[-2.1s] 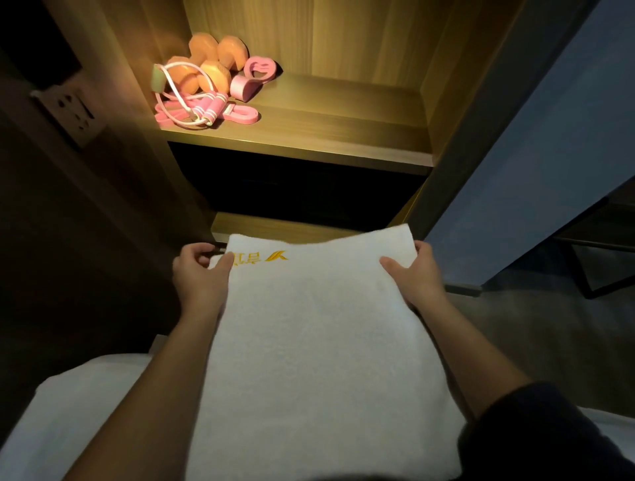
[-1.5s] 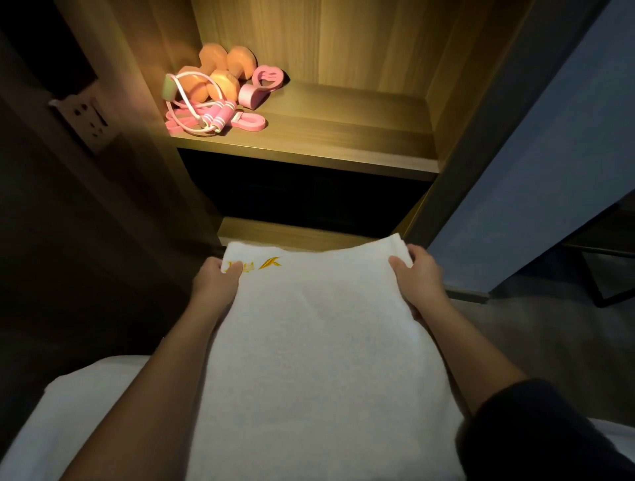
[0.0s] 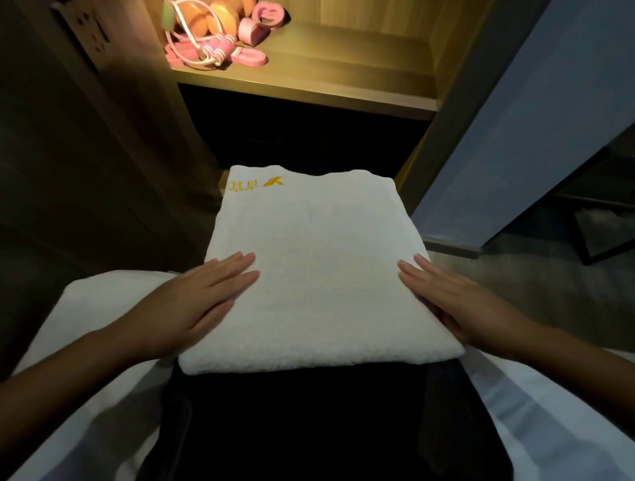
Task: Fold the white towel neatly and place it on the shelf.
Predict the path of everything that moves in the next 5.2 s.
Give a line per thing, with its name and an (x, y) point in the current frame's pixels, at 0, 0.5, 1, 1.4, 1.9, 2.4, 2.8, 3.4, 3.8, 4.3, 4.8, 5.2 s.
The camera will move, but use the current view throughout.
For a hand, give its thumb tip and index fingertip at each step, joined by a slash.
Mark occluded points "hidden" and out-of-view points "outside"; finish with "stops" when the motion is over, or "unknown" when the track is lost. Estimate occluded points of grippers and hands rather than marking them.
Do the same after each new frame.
white towel with gold logo: (319, 273) (321, 272) (321, 212) (316, 203) (320, 206) (315, 208) (318, 174) (318, 208) (320, 212) (315, 212) (312, 213) (314, 205)
left hand: (234, 298)/(259, 266) (217, 305)/(243, 278) (200, 221)/(210, 224) (211, 180)/(220, 195) (229, 173)/(207, 150) (281, 264)/(285, 203) (276, 197)/(279, 170) (315, 194)/(303, 172) (257, 162)/(229, 162) (219, 169)/(228, 186) (226, 180)/(237, 195) (222, 170)/(239, 181)
right hand: (424, 316)/(402, 268) (415, 299)/(396, 267) (441, 185)/(449, 178) (413, 179)/(403, 191) (407, 188)/(420, 166) (363, 260)/(353, 195) (382, 207)/(377, 176) (324, 195)/(325, 172) (377, 170)/(393, 172) (396, 167)/(392, 173) (398, 178)/(406, 183) (289, 167)/(293, 159)

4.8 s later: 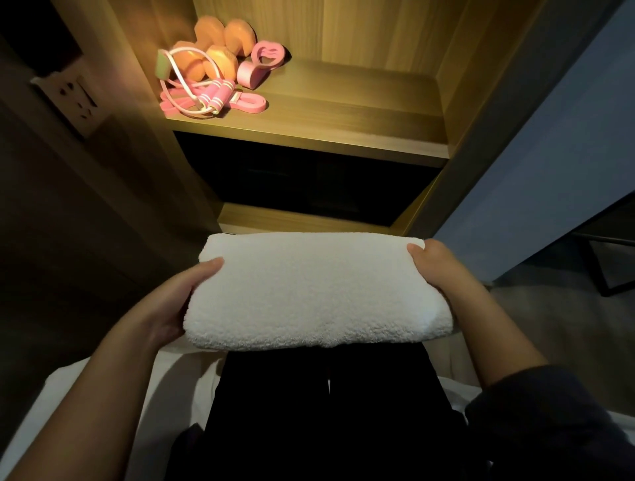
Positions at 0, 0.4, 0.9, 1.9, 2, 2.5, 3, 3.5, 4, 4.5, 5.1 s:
white towel with gold logo: (319, 288) (321, 288) (328, 279) (316, 292) (318, 292) (325, 286) (317, 290) (322, 289) (325, 286) (359, 148) (363, 109)
left hand: (224, 264)/(236, 274) (218, 262)/(238, 267) (228, 313)/(228, 276) (284, 262)/(273, 231) (281, 262)/(265, 233) (250, 236)/(215, 206) (277, 268)/(253, 239) (230, 279)/(234, 300) (214, 284)/(217, 287) (269, 141)/(270, 146) (291, 98)/(293, 105)
right hand: (412, 244)/(420, 244) (293, 246)/(297, 228) (306, 233)/(311, 228) (323, 265)/(329, 234) (337, 265)/(345, 233) (393, 239)/(413, 214) (362, 266)/(374, 239) (415, 275)/(408, 300) (421, 283)/(416, 283) (444, 159)/(439, 162) (430, 121)/(425, 126)

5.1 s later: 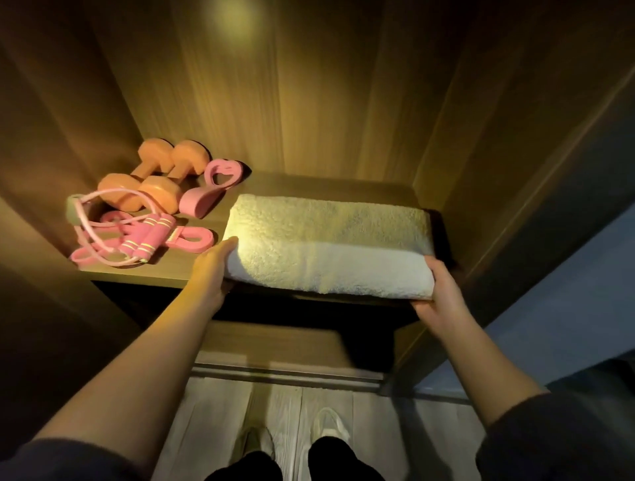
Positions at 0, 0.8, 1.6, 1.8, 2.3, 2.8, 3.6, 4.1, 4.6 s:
white towel with gold logo: (331, 246) (332, 239) (346, 187) (345, 185) (345, 184) (346, 184) (344, 184) (345, 184) (350, 173)
left hand: (239, 240)/(244, 245) (288, 275)/(304, 228) (319, 212)/(326, 174) (315, 208)/(326, 172) (310, 204)/(326, 169) (333, 198)/(333, 171) (337, 197)/(327, 163) (320, 207)/(326, 170) (317, 242)/(306, 189)
right hand: (415, 258)/(409, 258) (368, 277)/(360, 233) (378, 211)/(366, 178) (377, 209)/(366, 176) (390, 210)/(368, 172) (354, 209)/(362, 172) (356, 191)/(371, 165) (375, 208)/(367, 173) (368, 239)/(378, 194)

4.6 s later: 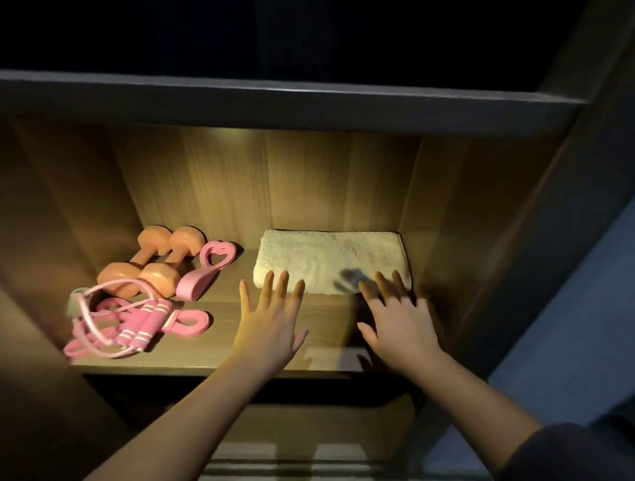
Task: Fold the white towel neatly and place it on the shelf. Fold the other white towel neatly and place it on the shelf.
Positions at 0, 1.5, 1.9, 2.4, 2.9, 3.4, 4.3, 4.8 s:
left hand: (310, 321)/(299, 274) outside/(622, 328) outside outside outside outside outside outside
right hand: (356, 315)/(361, 274) outside outside outside outside outside outside outside

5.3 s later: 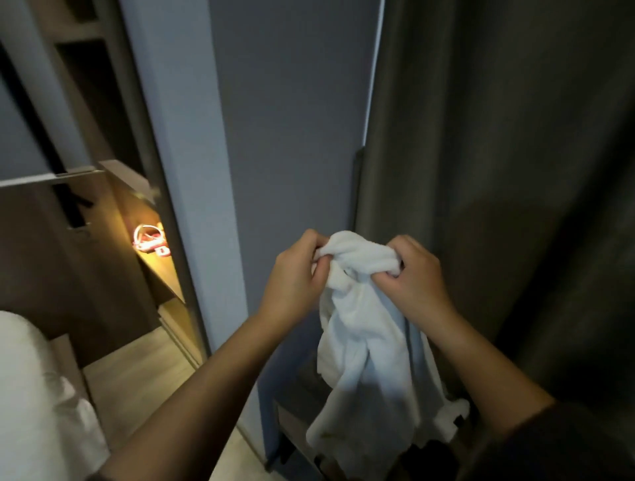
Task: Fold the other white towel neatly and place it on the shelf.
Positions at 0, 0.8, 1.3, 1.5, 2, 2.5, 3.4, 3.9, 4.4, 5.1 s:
white towel with gold logo: (372, 352) (184, 360) (88, 383) (73, 373) (78, 316) (101, 278) (102, 234) (116, 235) (120, 254) (82, 286)
left hand: (325, 255)/(328, 252) (136, 164)/(120, 143) (27, 182)/(8, 172) (7, 198)/outside (10, 194)/(7, 208) (62, 205)/(62, 218) (90, 188)/(93, 195) (115, 195)/(119, 204) (126, 219)/(130, 223) (70, 222)/(80, 227)
right hand: (372, 264)/(385, 267) (191, 202)/(206, 209) (97, 281)/(127, 235) (59, 304)/(85, 280) (77, 225)/(81, 228) (100, 209)/(104, 211) (108, 190)/(104, 195) (123, 194)/(117, 199) (131, 219)/(126, 223) (84, 245)/(93, 247)

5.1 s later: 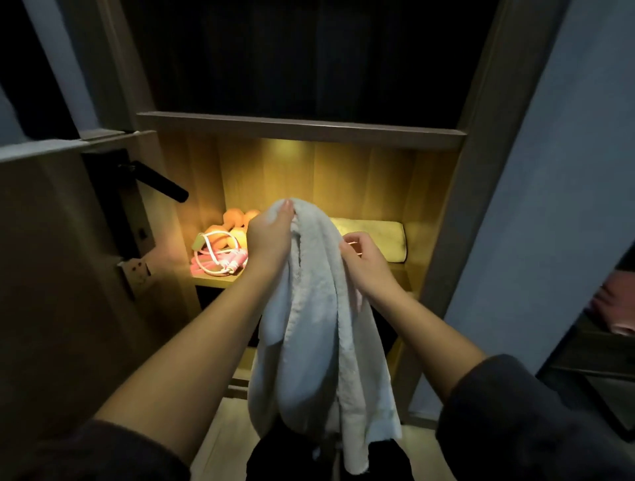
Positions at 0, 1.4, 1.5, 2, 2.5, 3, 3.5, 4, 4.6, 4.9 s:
white towel with gold logo: (317, 332) (309, 311) (306, 309) (328, 322) (319, 306) (305, 305) (326, 315) (310, 307) (343, 316) (354, 318)
left hand: (286, 201)/(296, 209) (230, 159)/(240, 173) (237, 165)/(242, 176) (362, 237)/(363, 231) (315, 213)/(316, 224) (290, 208)/(290, 216) (288, 188)/(292, 197) (291, 156)/(298, 158) (326, 213)/(321, 224) (339, 211)/(333, 216)
right hand: (339, 237)/(337, 241) (388, 275)/(387, 269) (407, 275)/(404, 276) (372, 231)/(364, 230) (405, 250)/(407, 256) (401, 256)/(400, 258) (392, 227)/(379, 235) (333, 272)/(340, 240) (358, 184)/(370, 211) (368, 177)/(377, 203)

